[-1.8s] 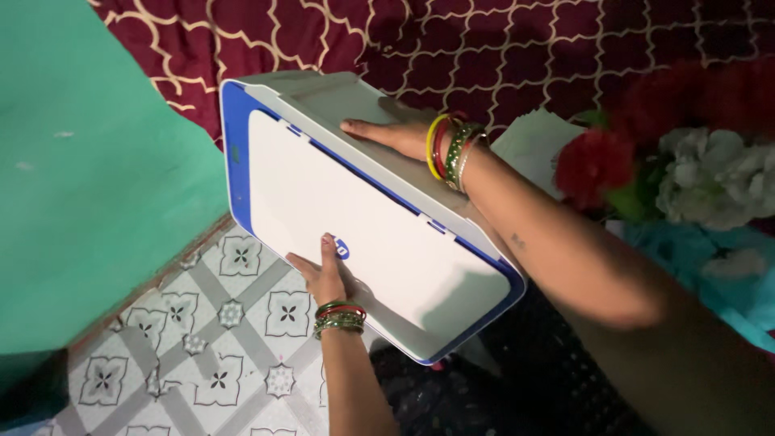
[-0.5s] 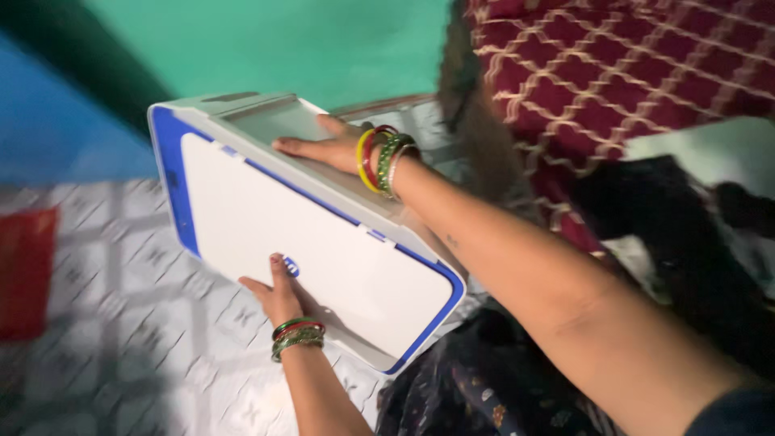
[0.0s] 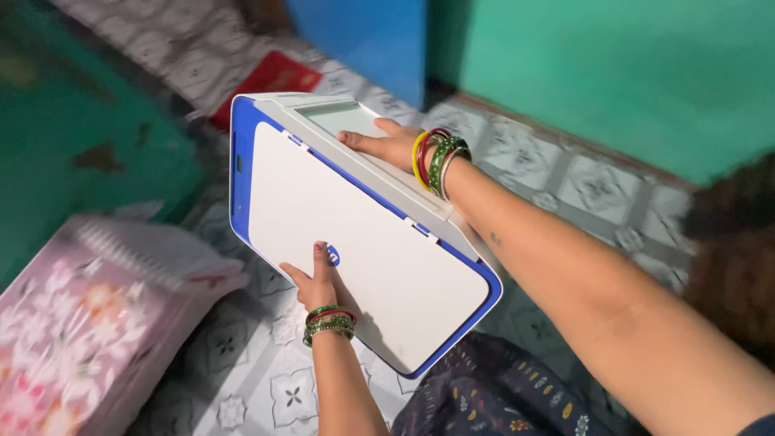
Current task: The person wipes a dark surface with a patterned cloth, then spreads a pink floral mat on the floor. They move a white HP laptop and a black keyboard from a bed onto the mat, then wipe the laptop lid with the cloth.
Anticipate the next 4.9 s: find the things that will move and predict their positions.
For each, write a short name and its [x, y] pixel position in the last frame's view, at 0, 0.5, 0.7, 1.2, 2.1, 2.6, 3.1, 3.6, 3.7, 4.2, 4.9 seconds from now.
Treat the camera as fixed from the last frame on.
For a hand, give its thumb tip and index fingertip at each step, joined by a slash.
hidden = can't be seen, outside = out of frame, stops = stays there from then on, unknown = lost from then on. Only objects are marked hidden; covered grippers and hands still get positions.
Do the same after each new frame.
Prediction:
white and blue HP printer: [360, 236] [227, 268] [196, 280] [142, 300] [137, 312] [92, 330] [64, 318] [49, 312] [45, 312] [70, 315] [71, 308]
left hand: [322, 245]/[282, 264] [155, 340]/[179, 349] [122, 358]/[149, 376] [72, 367]/[109, 397] [68, 321]/[85, 361] [85, 294]/[60, 359] [75, 282]/[47, 346] [66, 278]/[33, 341] [63, 278]/[30, 340] [86, 276]/[56, 333] [86, 302]/[80, 362]
right hand: [343, 139]/[380, 120] [114, 188]/[162, 165] [58, 211]/[108, 198] [5, 249]/[42, 265] [67, 270]/[76, 281] [39, 270]/[49, 283] outside/[19, 262] outside/[4, 243] outside [19, 261]/[30, 249] [22, 253]/[10, 234]

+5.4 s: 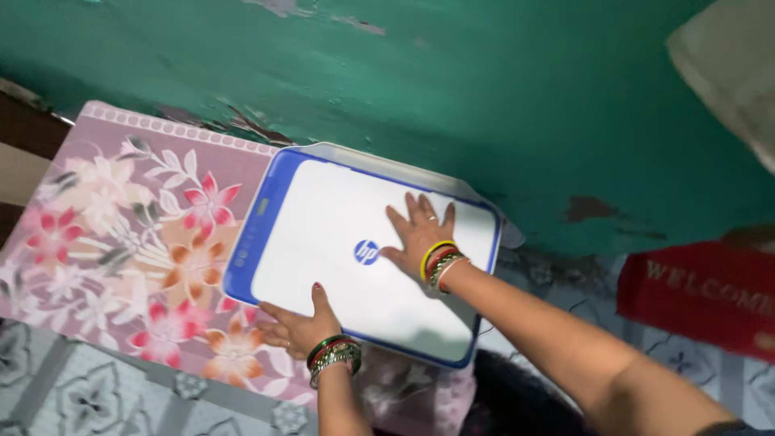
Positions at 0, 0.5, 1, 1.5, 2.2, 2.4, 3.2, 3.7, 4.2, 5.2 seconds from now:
white and blue HP printer: [367, 252] [357, 213] [350, 203] [346, 204] [343, 212] [343, 212] [343, 212] [343, 212] [343, 212] [350, 234]
left hand: [322, 287]/[256, 306] [273, 202]/[206, 182] [281, 163]/[208, 136] [273, 168]/[200, 142] [305, 228]/[248, 167] [261, 273]/[202, 193] outside outside [117, 339]/[107, 268] [263, 231]/[244, 219]
right hand: [383, 255]/[390, 208] [405, 192]/[469, 154] [409, 176]/[483, 146] [406, 175]/[472, 141] [306, 257]/[345, 190] [273, 315]/[311, 219] outside outside [67, 398]/[171, 311] [232, 248]/[302, 302]

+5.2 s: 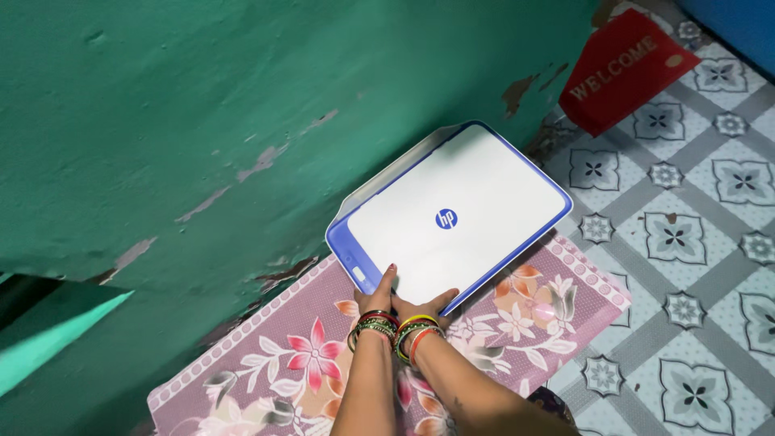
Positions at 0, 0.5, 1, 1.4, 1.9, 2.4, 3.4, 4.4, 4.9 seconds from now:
white and blue HP printer: [447, 220] [449, 227] [460, 269] stops
left hand: [393, 267]/[367, 280] [384, 280]/[350, 296] [439, 313]/[383, 279] [413, 402]/[282, 340] outside outside unknown
right hand: [387, 293]/[460, 290] [423, 291]/[478, 244] [439, 329]/[413, 274] [402, 423]/[366, 316] outside outside unknown

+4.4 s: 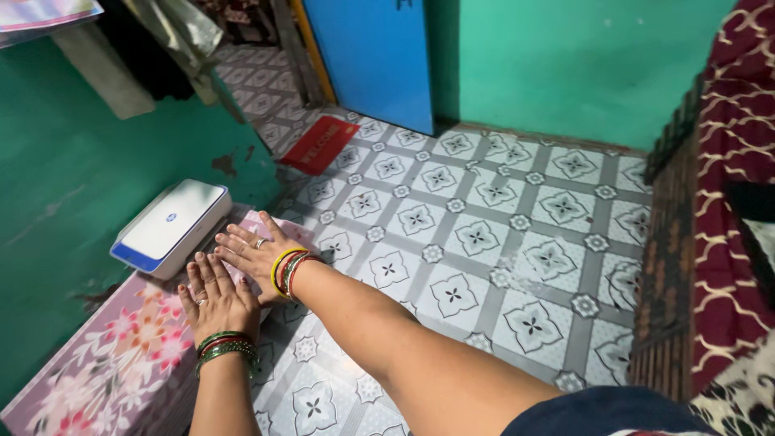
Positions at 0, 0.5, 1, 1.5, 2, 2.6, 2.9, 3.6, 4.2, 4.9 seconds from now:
black keyboard: [758, 242] [758, 242] [758, 242] [758, 242] [758, 242] [758, 242] [758, 242] outside outside outside
left hand: [242, 280]/[209, 255] [316, 257]/[293, 228] [379, 225]/[355, 194] [468, 208]/[449, 174] [552, 190]/[541, 154] [658, 242]/[642, 211] [705, 276]/[680, 248] [738, 261]/[689, 257] outside/[736, 249] [729, 154]/[718, 136]
right hand: [248, 295]/[221, 251] [322, 271]/[301, 223] [383, 239]/[370, 191] [472, 225]/[469, 170] [559, 204]/[566, 153] [671, 256]/[696, 213] [720, 295]/[748, 253] [762, 283]/outside [769, 260]/outside [701, 160]/[730, 154]

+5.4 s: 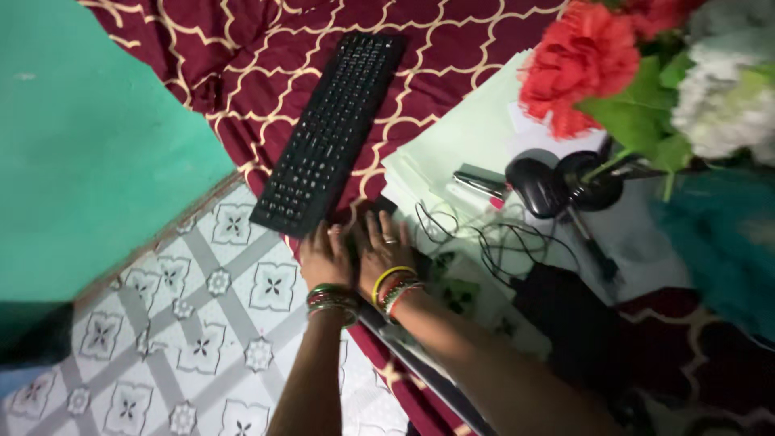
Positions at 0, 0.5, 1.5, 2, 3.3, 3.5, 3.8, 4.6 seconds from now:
dark gray laptop: [400, 309] [396, 302] [419, 297] [436, 334] outside outside outside outside
white cloth with green pattern: [466, 303] [466, 303] [467, 314] [460, 301] outside outside outside outside
left hand: [337, 229]/[323, 221] [398, 279]/[367, 260] [404, 286]/[348, 287] [401, 327]/[390, 337] outside outside outside unknown
right hand: [356, 256]/[358, 221] [466, 255]/[481, 223] [465, 308]/[462, 271] [463, 284]/[495, 257] outside/[377, 387] outside outside outside

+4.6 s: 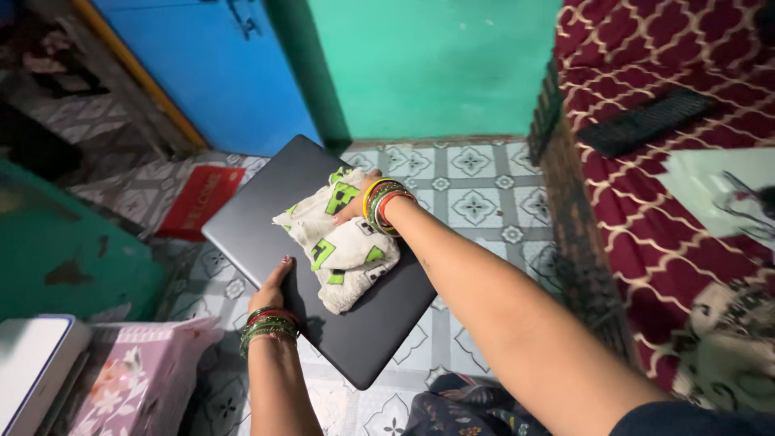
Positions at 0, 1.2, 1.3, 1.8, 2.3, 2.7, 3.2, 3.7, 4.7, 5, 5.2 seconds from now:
dark gray laptop: [325, 258] [196, 340] [187, 350] [147, 408] outside outside outside outside outside outside outside
white cloth with green pattern: [339, 239] [207, 311] [199, 320] [160, 379] outside outside outside outside outside outside outside
left hand: [287, 259]/[288, 269] [151, 370]/[149, 372] [142, 383]/[141, 384] outside outside outside outside outside outside outside outside
right hand: [340, 225]/[381, 172] [193, 302]/[219, 225] [184, 314]/[210, 234] [143, 372]/[168, 287] outside/[75, 352] outside outside outside outside outside outside

